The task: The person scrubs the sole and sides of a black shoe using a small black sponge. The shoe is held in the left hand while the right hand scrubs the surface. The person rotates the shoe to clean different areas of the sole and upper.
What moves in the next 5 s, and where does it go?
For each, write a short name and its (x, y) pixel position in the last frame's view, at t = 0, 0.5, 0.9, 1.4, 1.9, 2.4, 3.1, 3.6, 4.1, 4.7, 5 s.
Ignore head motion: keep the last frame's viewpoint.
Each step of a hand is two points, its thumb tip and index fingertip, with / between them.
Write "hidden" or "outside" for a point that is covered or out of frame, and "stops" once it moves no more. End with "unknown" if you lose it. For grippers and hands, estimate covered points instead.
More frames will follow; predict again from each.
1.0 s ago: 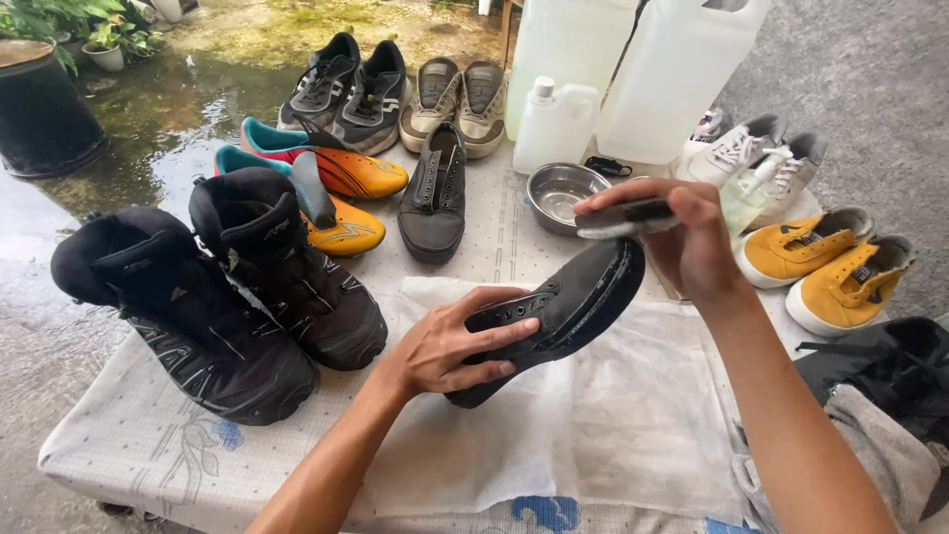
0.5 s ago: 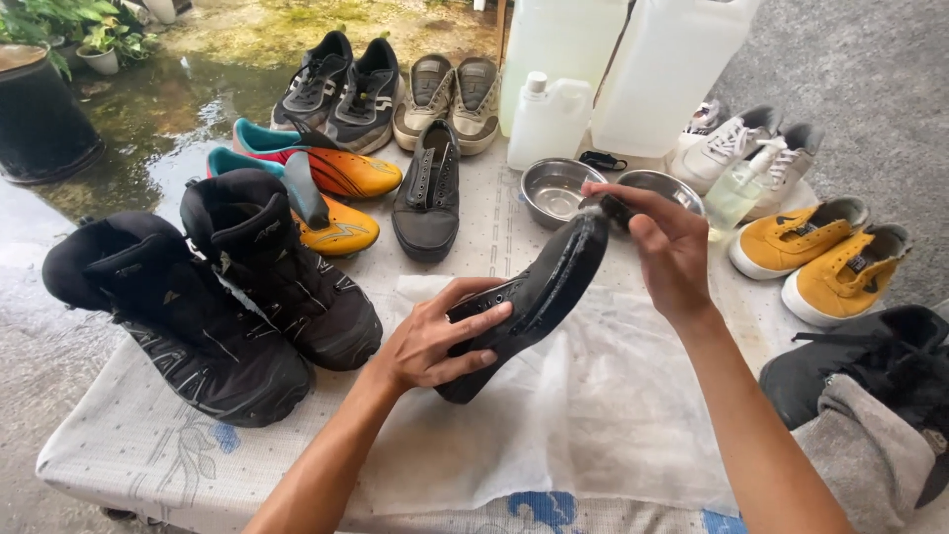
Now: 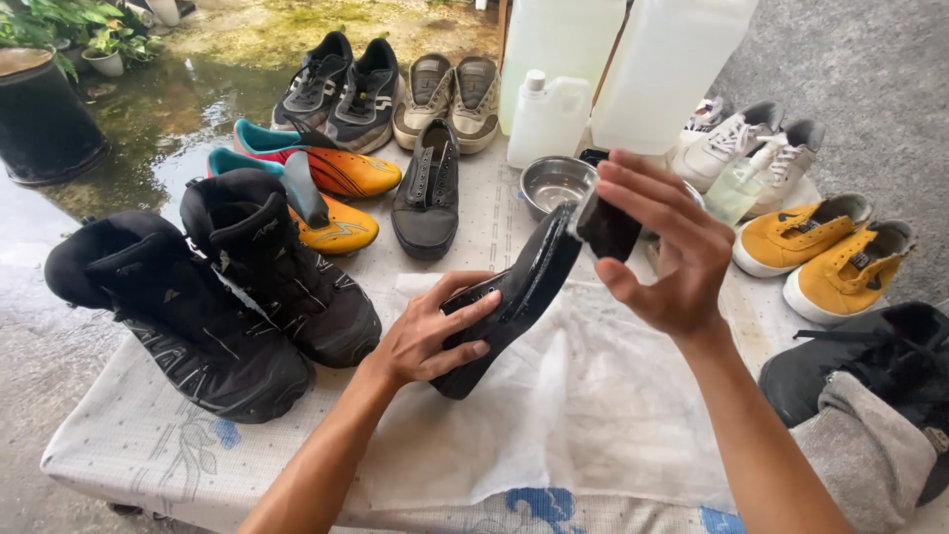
small black scrubbing sponge: (608, 223) (602, 228) (557, 301) (614, 244) (551, 310) (581, 280) (562, 295) (609, 235) (552, 306) (594, 262) (621, 221)
left hand: (485, 346)/(501, 295) (485, 340)/(501, 291) (485, 339)/(502, 289) (485, 335)/(501, 286) (486, 337)/(501, 281) (483, 334)/(496, 277) (483, 335)/(496, 275) (490, 337)/(508, 284) (491, 337)/(507, 281) (493, 340)/(510, 286) (497, 344)/(519, 291)
right hand: (585, 271)/(597, 188) (562, 281)/(580, 216) (529, 350)/(513, 327) (550, 286)/(565, 256) (520, 347)/(509, 336) (549, 311)/(534, 307) (536, 332)/(522, 314) (543, 285)/(567, 231) (511, 345)/(506, 314) (540, 324)/(545, 271) (567, 287)/(580, 221)

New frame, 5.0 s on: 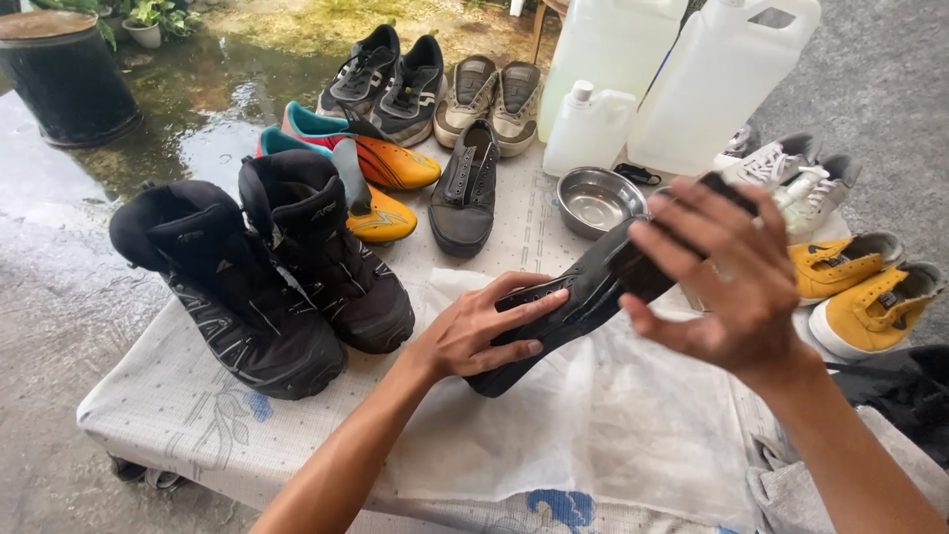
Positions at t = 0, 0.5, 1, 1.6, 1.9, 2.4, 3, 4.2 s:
black canvas sneaker: (566, 303) (563, 304) (583, 319) (583, 320) (579, 319) (548, 298) (538, 288) (543, 286)
small black scrubbing sponge: (682, 234) (647, 278) (682, 232) (689, 237) (669, 229) (648, 211) (646, 201) (640, 199)
left hand: (537, 344)/(564, 295) (534, 341)/(560, 298) (538, 365)/(571, 325) (538, 362)/(570, 319) (535, 365)/(567, 322) (511, 344)/(534, 289) (504, 329)/(525, 272) (502, 327)/(521, 277)
right hand: (619, 294)/(641, 231) (599, 330)/(609, 282) (734, 240)/(651, 210) (725, 250)/(653, 213) (724, 217)/(641, 208) (667, 229)/(649, 184) (634, 225)/(643, 173) (635, 201)/(634, 171)

